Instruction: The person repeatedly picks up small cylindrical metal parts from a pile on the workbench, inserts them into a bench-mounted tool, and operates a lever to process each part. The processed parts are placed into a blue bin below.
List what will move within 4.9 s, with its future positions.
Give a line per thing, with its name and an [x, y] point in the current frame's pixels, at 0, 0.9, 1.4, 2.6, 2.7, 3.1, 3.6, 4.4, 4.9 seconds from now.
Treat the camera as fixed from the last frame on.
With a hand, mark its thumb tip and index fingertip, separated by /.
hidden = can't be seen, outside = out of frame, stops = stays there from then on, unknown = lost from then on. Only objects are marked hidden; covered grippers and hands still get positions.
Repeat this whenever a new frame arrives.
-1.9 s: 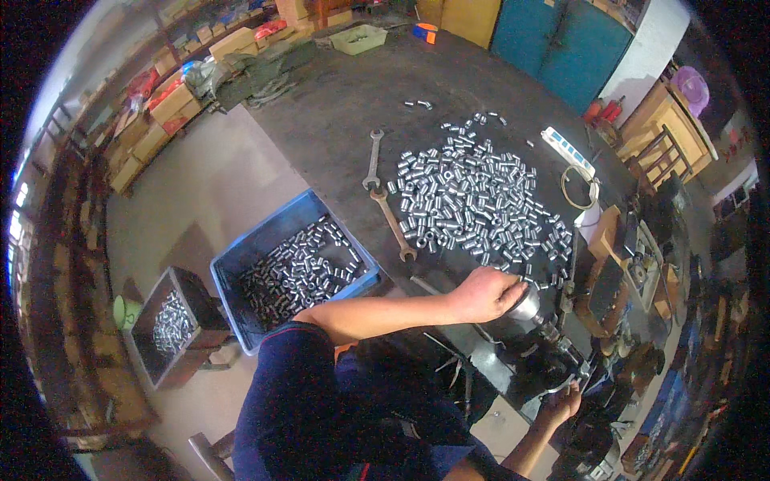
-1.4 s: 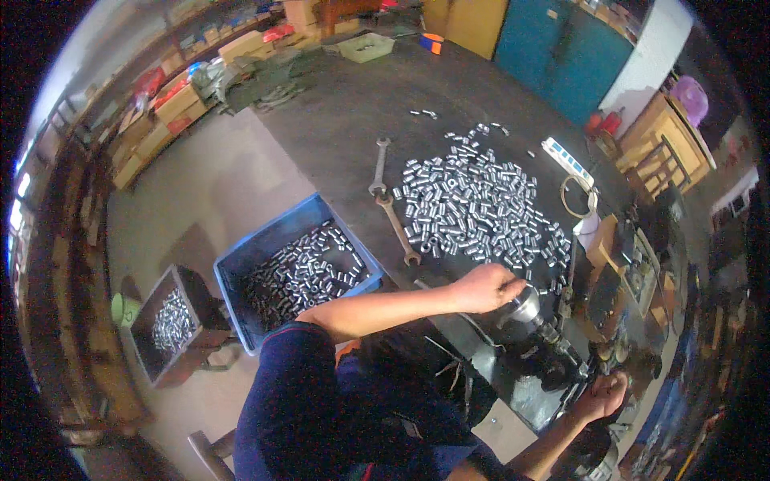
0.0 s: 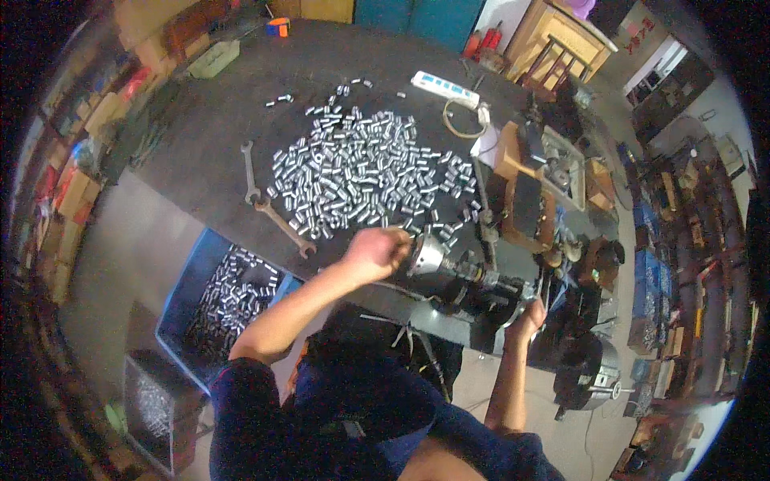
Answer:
metal crank handle of bench tool: [534, 301] [533, 307] [535, 318] [536, 293] [528, 308] [551, 306] [536, 300] [533, 285] [543, 324]
small cylindrical metal part: hidden [411, 247] [414, 251] hidden hidden hidden hidden [344, 246] hidden
left hand: [403, 252]/[406, 243] [405, 249]/[409, 241] [410, 251]/[415, 247] [415, 243]/[401, 256] [418, 242]/[404, 258] [414, 237]/[403, 251] [413, 239]/[403, 249] [339, 234]/[332, 254] [296, 264]/[293, 260]
right hand: [534, 294]/[529, 290] [535, 304]/[529, 303] [549, 322]/[536, 322] [534, 284]/[526, 283] [539, 309]/[528, 310] [578, 299]/[565, 303] [535, 291]/[526, 292] [537, 281]/[529, 278] [570, 327]/[557, 327]

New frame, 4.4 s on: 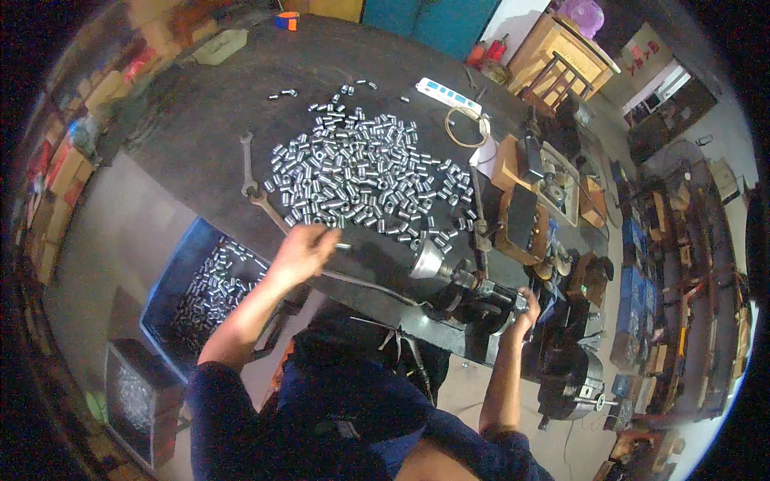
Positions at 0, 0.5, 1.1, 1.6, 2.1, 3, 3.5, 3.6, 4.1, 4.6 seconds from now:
metal crank handle of bench tool: [523, 297] [533, 336] [518, 322] [519, 323] [536, 324] [543, 313] [529, 288] [525, 306] [547, 296] [522, 339]
left hand: [338, 233]/[329, 252] [291, 260]/[287, 256] [385, 237]/[378, 231] [408, 255]/[411, 249] [408, 258]/[410, 252] [409, 252]/[410, 257] [416, 246]/[412, 255] [416, 245]/[402, 258] [418, 247]/[400, 258] [404, 246]/[386, 257]
right hand: [527, 294]/[520, 290] [560, 340]/[546, 339] [525, 323]/[517, 321] [526, 326]/[519, 324] [566, 321]/[554, 319] [573, 305]/[559, 307] [540, 278]/[534, 276] [530, 295]/[521, 292] [572, 286]/[561, 286] [549, 340]/[531, 341]

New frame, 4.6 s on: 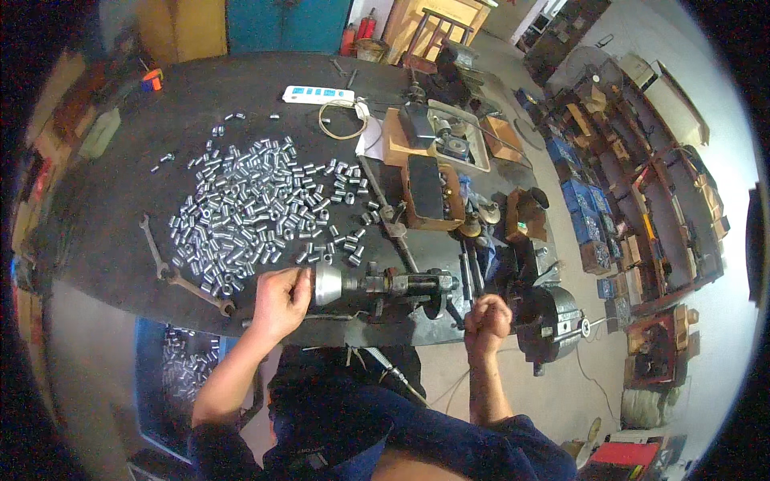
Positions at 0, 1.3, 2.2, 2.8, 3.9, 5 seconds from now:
metal crank handle of bench tool: [472, 309] [475, 275] [464, 294] [470, 301] [467, 292] [469, 249]
small cylindrical metal part: hidden hidden hidden [322, 282] [321, 280] [272, 290]
left hand: [308, 272]/[297, 289] [196, 360]/[192, 364] [307, 263]/[300, 267] [315, 284]/[318, 273] [318, 281]/[320, 276] [263, 290]/[267, 290]
right hand: [500, 299]/[482, 307] [505, 258]/[495, 260] [474, 291]/[464, 293] [485, 298]/[473, 301] [479, 287]/[467, 290] [492, 234]/[480, 234]

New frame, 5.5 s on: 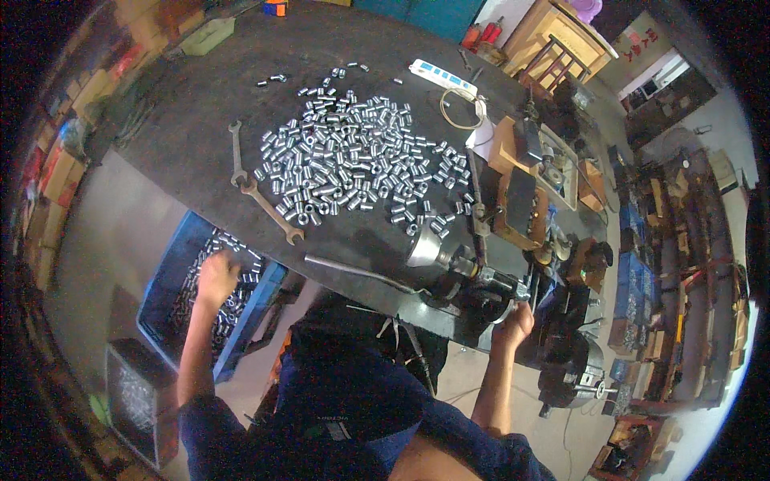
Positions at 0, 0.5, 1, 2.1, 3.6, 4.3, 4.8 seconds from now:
metal crank handle of bench tool: [519, 303] [521, 299] [522, 301] [528, 275] [537, 316] [539, 314] [518, 301]
left hand: [235, 266]/[233, 257] [397, 228]/[399, 219] [402, 239]/[408, 234] [411, 233]/[401, 246] [400, 228]/[384, 239] [216, 281]/[210, 281] [411, 240]/[413, 226]
right hand: [525, 302]/[516, 301] [523, 295]/[517, 285] [526, 299]/[518, 292] [539, 259]/[531, 260] [569, 321]/[555, 315] [567, 317]/[556, 309] [522, 299]/[518, 296]

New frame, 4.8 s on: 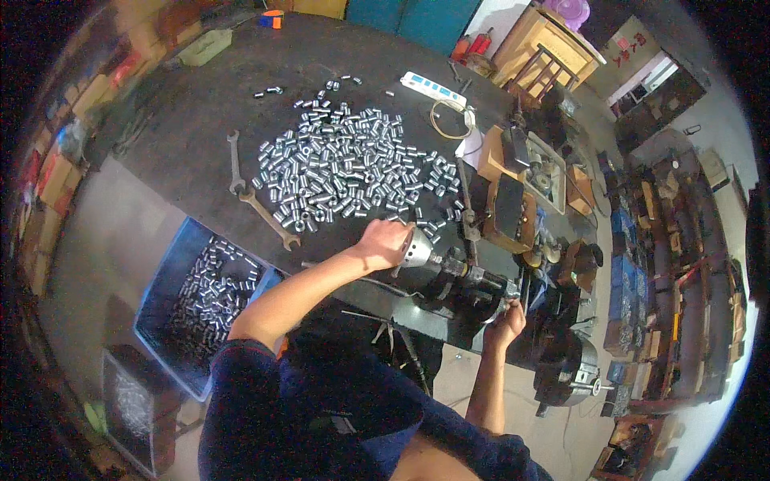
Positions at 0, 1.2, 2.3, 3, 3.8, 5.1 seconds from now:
metal crank handle of bench tool: [509, 304] [523, 318] [514, 292] [523, 323] [520, 322] [510, 303]
left hand: [404, 247]/[406, 233] [404, 241]/[403, 244] [405, 237]/[397, 242] [412, 238]/[398, 246] [404, 235]/[388, 246] [399, 220]/[396, 217]
right hand: [513, 302]/[509, 299] [552, 318]/[535, 321] [520, 283]/[512, 280] [548, 320]/[537, 324] [551, 320]/[542, 323] [516, 303]/[510, 301]

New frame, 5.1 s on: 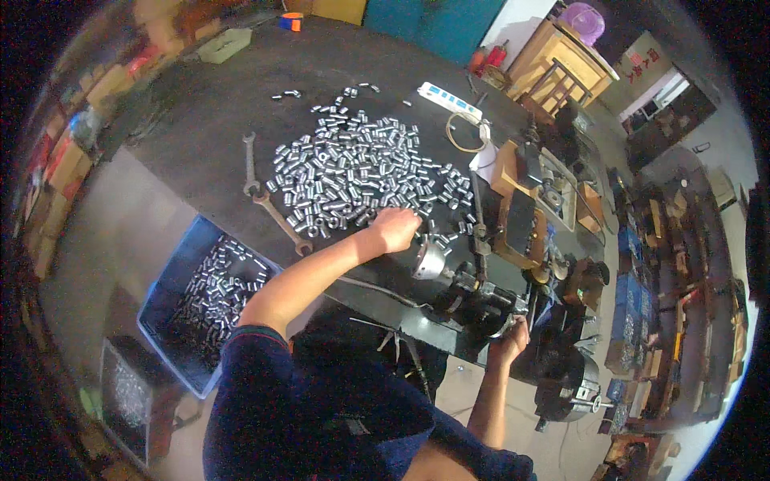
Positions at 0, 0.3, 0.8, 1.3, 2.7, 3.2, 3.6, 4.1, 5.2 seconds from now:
metal crank handle of bench tool: [517, 319] [517, 323] [517, 322] [521, 337] [511, 330] [545, 284] [541, 275] [505, 327] [534, 298]
left hand: [413, 231]/[410, 228] [404, 234]/[399, 231] [410, 258]/[416, 251] [411, 254]/[418, 247] [398, 230]/[396, 248] [392, 220]/[384, 236] [394, 218]/[388, 235] [389, 223]/[386, 240] [242, 270]/[236, 287]
right hand: [523, 318]/[518, 316] [524, 327]/[515, 323] [525, 325]/[517, 322] [534, 342]/[527, 339] [515, 334]/[512, 325] [549, 283]/[545, 281] [545, 278]/[542, 273] [512, 327]/[506, 322] [561, 293]/[557, 289]

